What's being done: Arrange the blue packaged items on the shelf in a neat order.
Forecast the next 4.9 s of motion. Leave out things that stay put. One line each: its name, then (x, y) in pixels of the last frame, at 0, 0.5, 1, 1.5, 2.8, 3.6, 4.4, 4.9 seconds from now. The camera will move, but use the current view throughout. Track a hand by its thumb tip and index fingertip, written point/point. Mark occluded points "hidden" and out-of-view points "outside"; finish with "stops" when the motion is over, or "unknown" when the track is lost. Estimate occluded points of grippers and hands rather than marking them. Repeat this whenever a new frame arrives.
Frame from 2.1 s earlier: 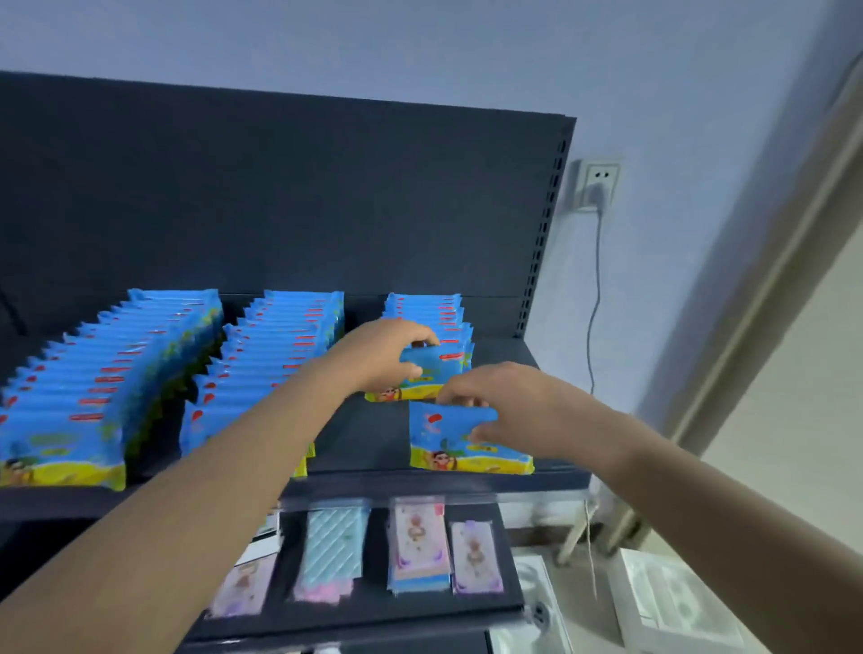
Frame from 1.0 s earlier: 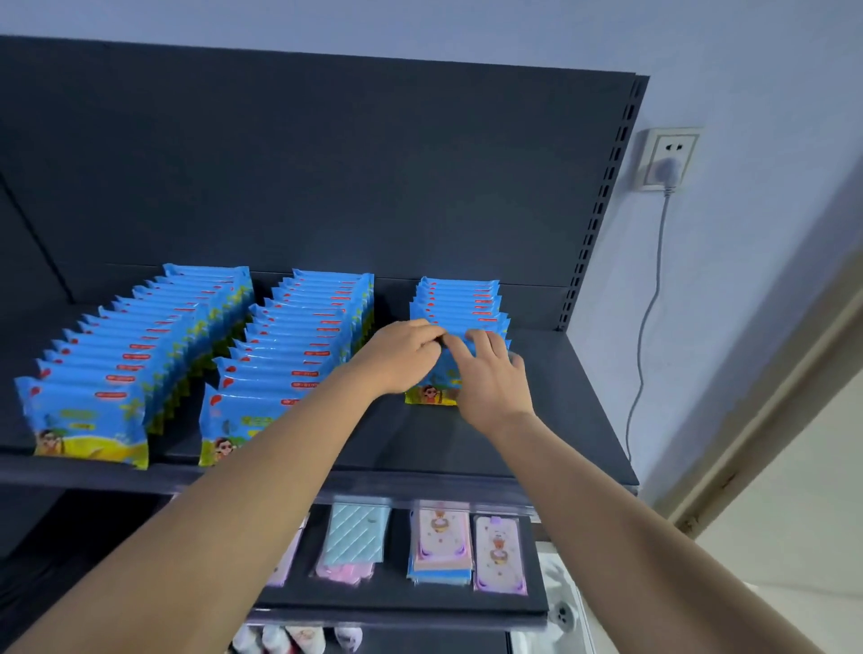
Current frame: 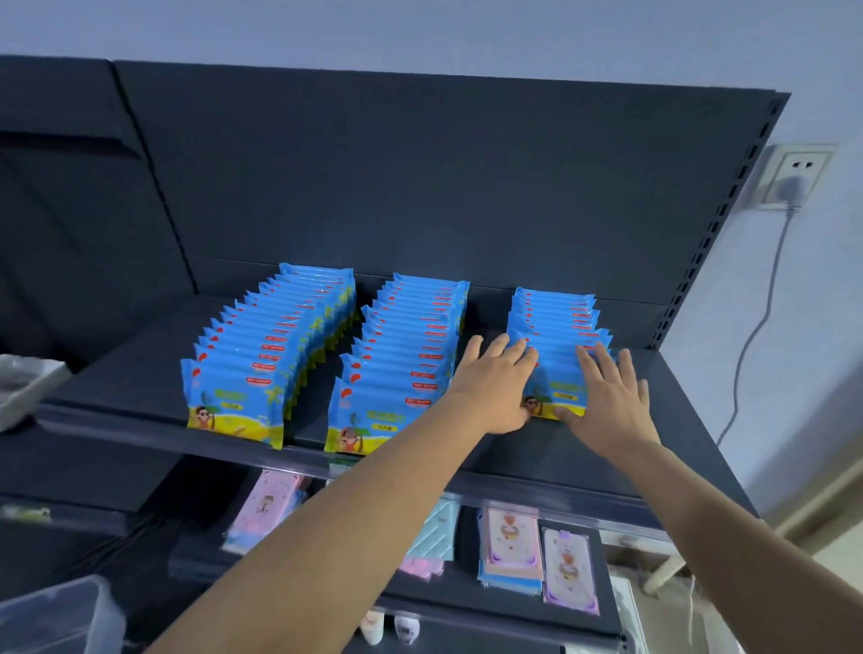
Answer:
left hand: (533, 403)/(533, 341) (391, 301)/(380, 281) (368, 303)/(375, 308) (362, 281)/(387, 312) (361, 265)/(398, 302) (406, 261)/(394, 282) (550, 303)/(509, 307) (545, 294)/(522, 309)
right hand: (558, 403)/(585, 344) (494, 357)/(523, 324) (436, 334)/(424, 341) (453, 304)/(430, 328) (468, 292)/(423, 314) (476, 270)/(468, 294) (589, 299)/(572, 331) (585, 306)/(573, 325)

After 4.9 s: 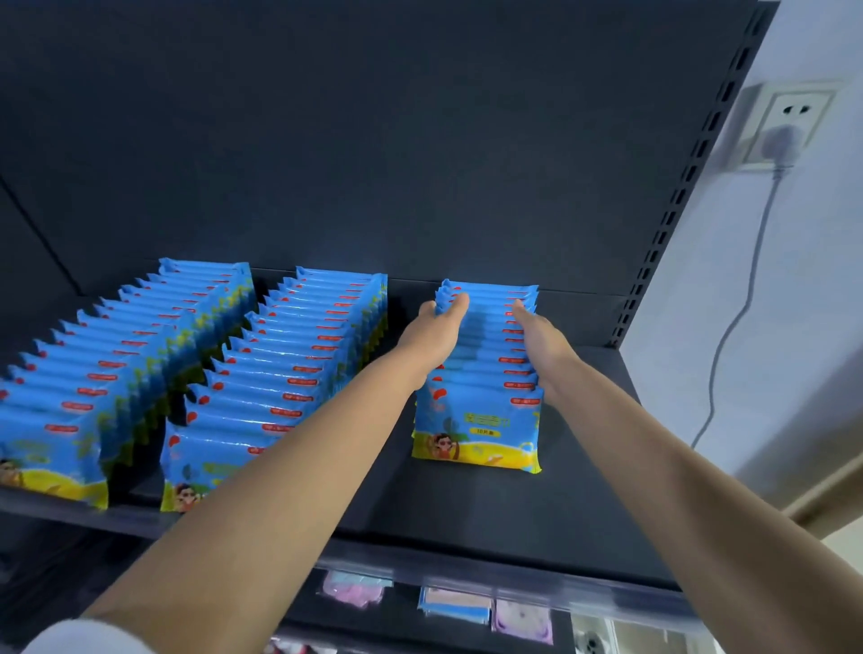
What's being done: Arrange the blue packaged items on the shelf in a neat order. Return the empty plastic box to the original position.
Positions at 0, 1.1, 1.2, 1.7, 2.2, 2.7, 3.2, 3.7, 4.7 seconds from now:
left hand: (463, 291)/(446, 308) (112, 269)/(87, 227) (77, 280)/(59, 238) (57, 289)/(93, 294) (72, 291)/(110, 325) (33, 323)/(81, 347) (19, 309)/(76, 333) outside outside
right hand: (517, 303)/(509, 325) (180, 292)/(220, 234) (144, 302)/(192, 248) (140, 277)/(184, 301) (156, 280)/(144, 308) (172, 325)/(113, 349) (135, 306)/(151, 331) (2, 324)/(122, 293) outside

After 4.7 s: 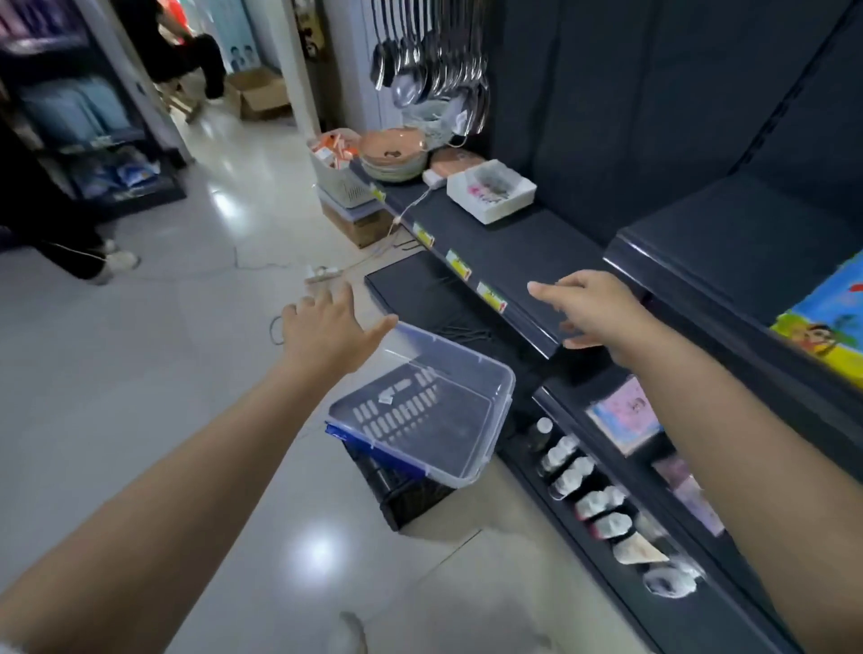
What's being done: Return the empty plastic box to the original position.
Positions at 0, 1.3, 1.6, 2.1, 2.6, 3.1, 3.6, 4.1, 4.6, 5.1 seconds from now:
clear plastic box with blue latches: (422, 401) (408, 388) (371, 328) (183, 241) (122, 146) (140, 68) (175, 29) (250, 42) (304, 77) (333, 117)
left hand: (395, 311)/(345, 283) (355, 358)/(330, 354) (310, 314)/(276, 323) (116, 230)/(98, 243) (68, 142)/(55, 151) (105, 65)/(93, 73) (152, 27)/(141, 25) (231, 39)/(224, 41) (290, 66)/(284, 70) (321, 100)/(321, 102)
right hand: (526, 284)/(547, 292) (473, 391)/(491, 406) (441, 312)/(465, 323) (249, 211)/(289, 224) (193, 114)/(246, 138) (206, 53)/(231, 70) (231, 25)/(254, 46) (292, 38)/(305, 58) (336, 75)/(345, 95) (359, 123)/(363, 137)

